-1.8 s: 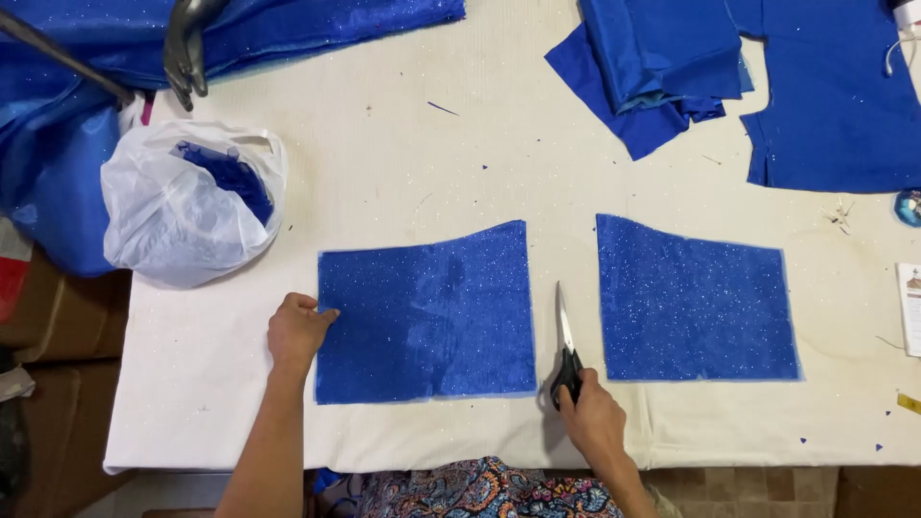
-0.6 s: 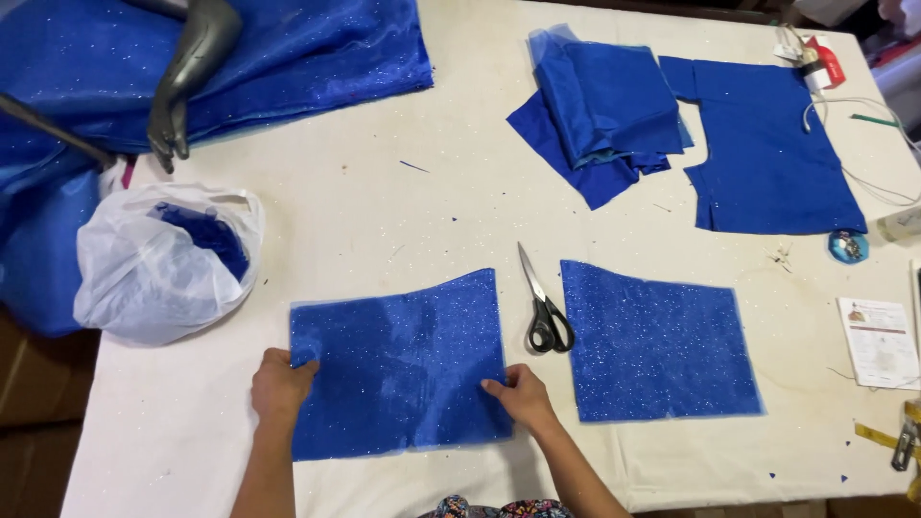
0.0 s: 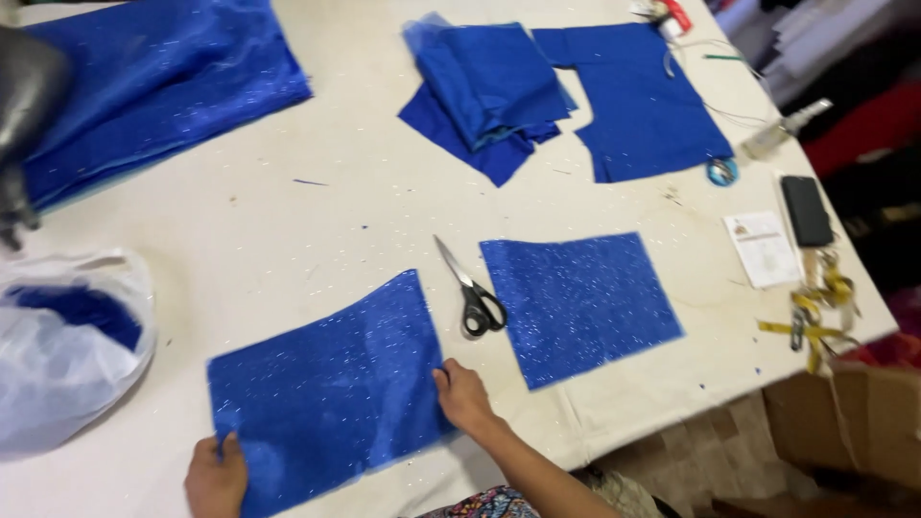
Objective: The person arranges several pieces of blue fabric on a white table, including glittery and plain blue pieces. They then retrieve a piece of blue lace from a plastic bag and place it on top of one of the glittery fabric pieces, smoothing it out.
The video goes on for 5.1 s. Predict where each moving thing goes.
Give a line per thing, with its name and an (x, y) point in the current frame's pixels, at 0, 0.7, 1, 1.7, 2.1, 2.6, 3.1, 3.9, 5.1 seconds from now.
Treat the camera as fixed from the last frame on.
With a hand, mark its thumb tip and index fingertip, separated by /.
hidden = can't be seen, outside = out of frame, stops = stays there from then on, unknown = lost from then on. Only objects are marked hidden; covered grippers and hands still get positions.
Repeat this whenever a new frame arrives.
black-handled scissors: (472, 295) (472, 295) (472, 295) (462, 292) (659, 321) (725, 265) stops
glittery blue fabric panel: (331, 403) (331, 398) (349, 389) (527, 321) stops
glittery blue fabric panel: (580, 305) (580, 305) (580, 305) (580, 305) (580, 305) (568, 311) (578, 305) (574, 324) (553, 332)
right hand: (437, 371)/(443, 381) (377, 409)/(387, 425) (495, 358)/(494, 358) (643, 336)/(637, 342) (672, 278)/(661, 276) (698, 262)/(705, 246) (652, 295)/(654, 294) (650, 313)/(650, 319) (638, 347)/(640, 349)

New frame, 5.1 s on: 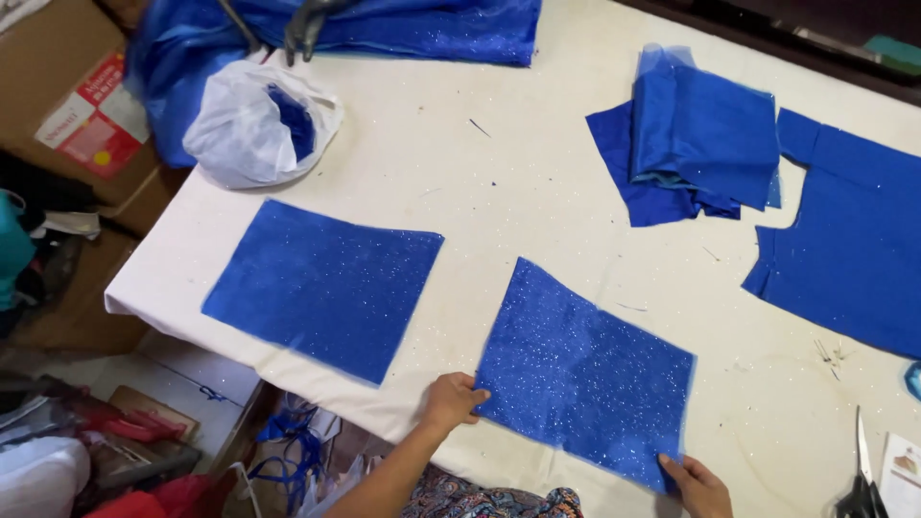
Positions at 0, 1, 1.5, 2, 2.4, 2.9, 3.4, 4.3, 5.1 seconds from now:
glittery blue fabric panel: (587, 377) (562, 360) stops
layered glittery blue bodice piece with organza: (705, 132) (705, 132) (705, 132) (705, 132) (705, 132) (703, 133) (701, 127) (690, 136) (691, 109)

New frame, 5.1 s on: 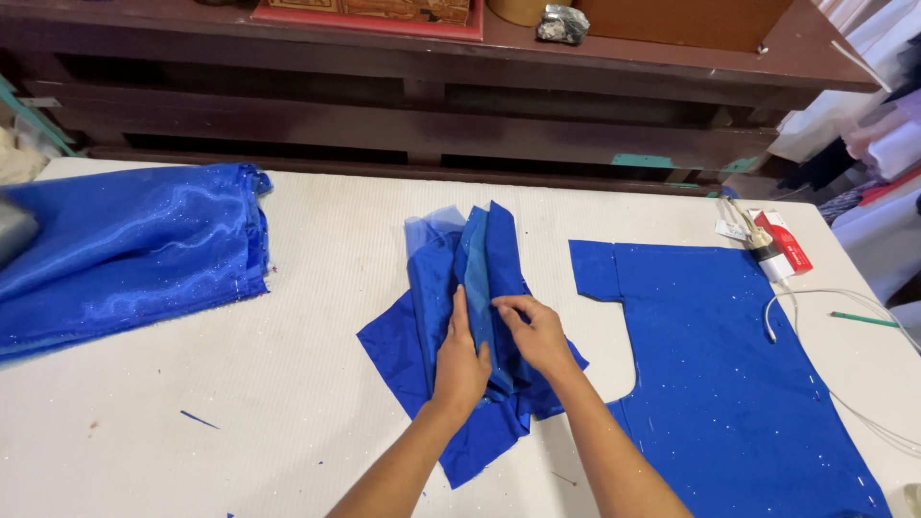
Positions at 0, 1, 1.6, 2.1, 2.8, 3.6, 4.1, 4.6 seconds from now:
layered glittery blue bodice piece with organza: (468, 295) (476, 300) (469, 306) (474, 316) (425, 333) (335, 455) (324, 462) (299, 470)
left hand: (483, 344)/(459, 285) (461, 318)/(439, 304) (461, 264)/(437, 267) (367, 292)/(361, 307) (191, 316)/(204, 292) (37, 475)/(61, 457) (100, 433)/(97, 507) outside/(327, 484)
right hand: (502, 307)/(492, 299) (530, 308)/(520, 307) (530, 301)/(525, 306) (595, 310)/(600, 321) (582, 323)/(590, 295) outside outside outside

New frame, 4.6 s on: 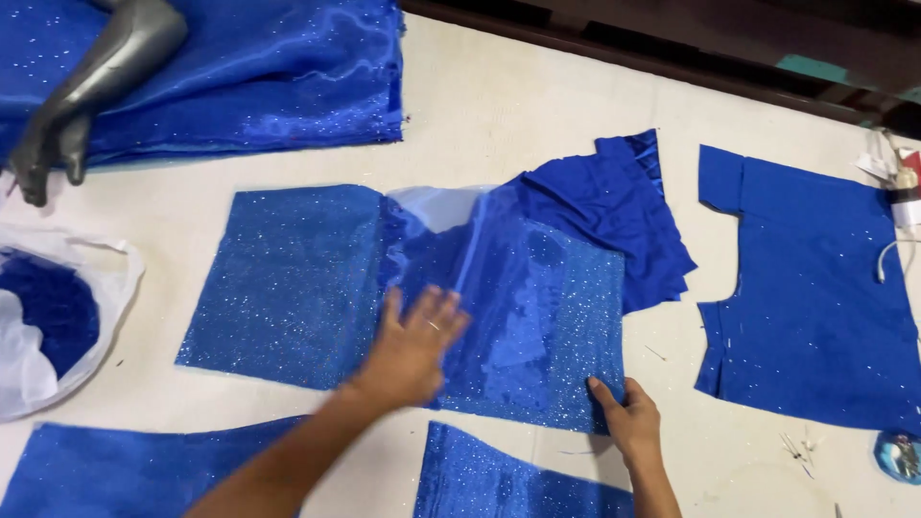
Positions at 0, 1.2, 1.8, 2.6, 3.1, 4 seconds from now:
left hand: (437, 370)/(470, 312) (267, 342)/(268, 337) (351, 273)/(321, 254) (277, 317)/(275, 315) (291, 324)/(267, 274) (431, 384)/(461, 349)
right hand: (592, 380)/(605, 402) (608, 378)/(638, 370) (537, 343)/(561, 329) (553, 332)/(559, 323) (521, 293)/(534, 294) (581, 320)/(582, 272)

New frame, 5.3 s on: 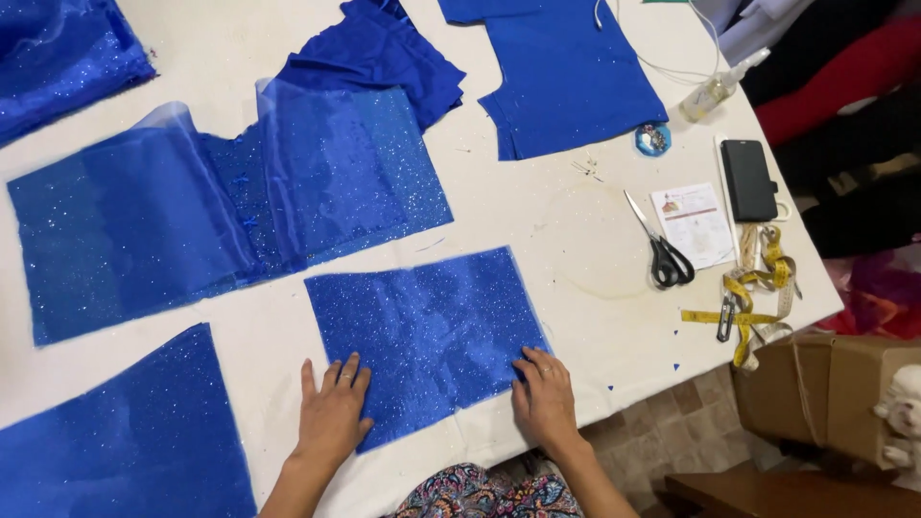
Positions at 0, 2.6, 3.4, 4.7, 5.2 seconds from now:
left hand: (369, 423)/(366, 368) outside outside outside outside
right hand: (517, 381)/(515, 362) (299, 466)/(293, 449) outside outside outside

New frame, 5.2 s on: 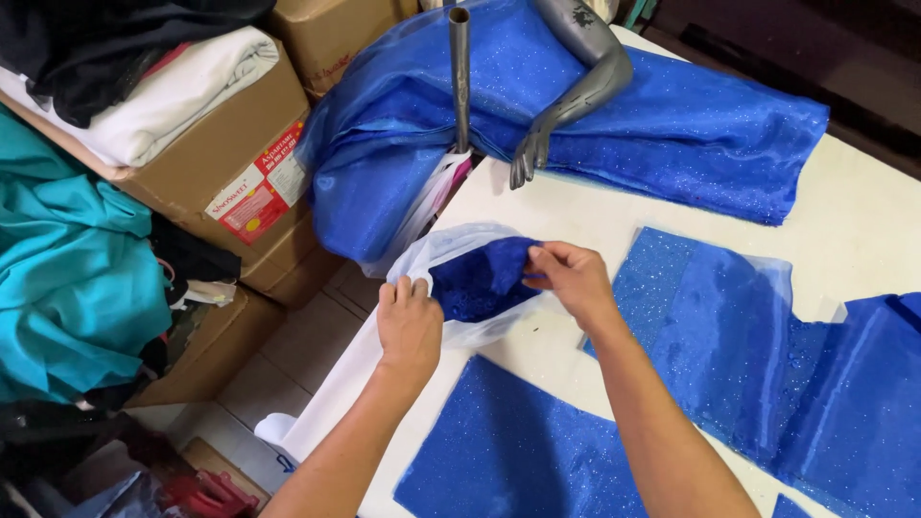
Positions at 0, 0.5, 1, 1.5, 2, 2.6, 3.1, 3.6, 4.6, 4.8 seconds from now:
white plastic bag: (468, 285) (464, 284) (477, 273) (481, 280) (478, 275) (469, 287) (490, 297) (494, 304) (479, 297) (479, 297)
dark blue lace piece: (484, 279) (495, 271) (473, 291) (472, 292) (461, 289) (501, 250) (536, 241) (566, 211) (515, 271) (520, 263)
left hand: (435, 312)/(424, 314) (438, 296)/(441, 300) (423, 327)/(414, 309) (425, 330)/(408, 288) (433, 326)/(416, 274) (468, 322)/(442, 256) (513, 290)/(482, 230) (540, 262)/(493, 187) (515, 240)/(518, 246) (470, 230)/(474, 227)
right hand: (532, 251)/(528, 250) (548, 255)/(561, 253) (450, 310)/(440, 310) (526, 282)/(520, 277) (460, 290)/(465, 290) (556, 182)/(555, 195) (611, 108)/(621, 125) (636, 45)/(646, 65) (542, 265)/(547, 251) (596, 222)/(587, 210)

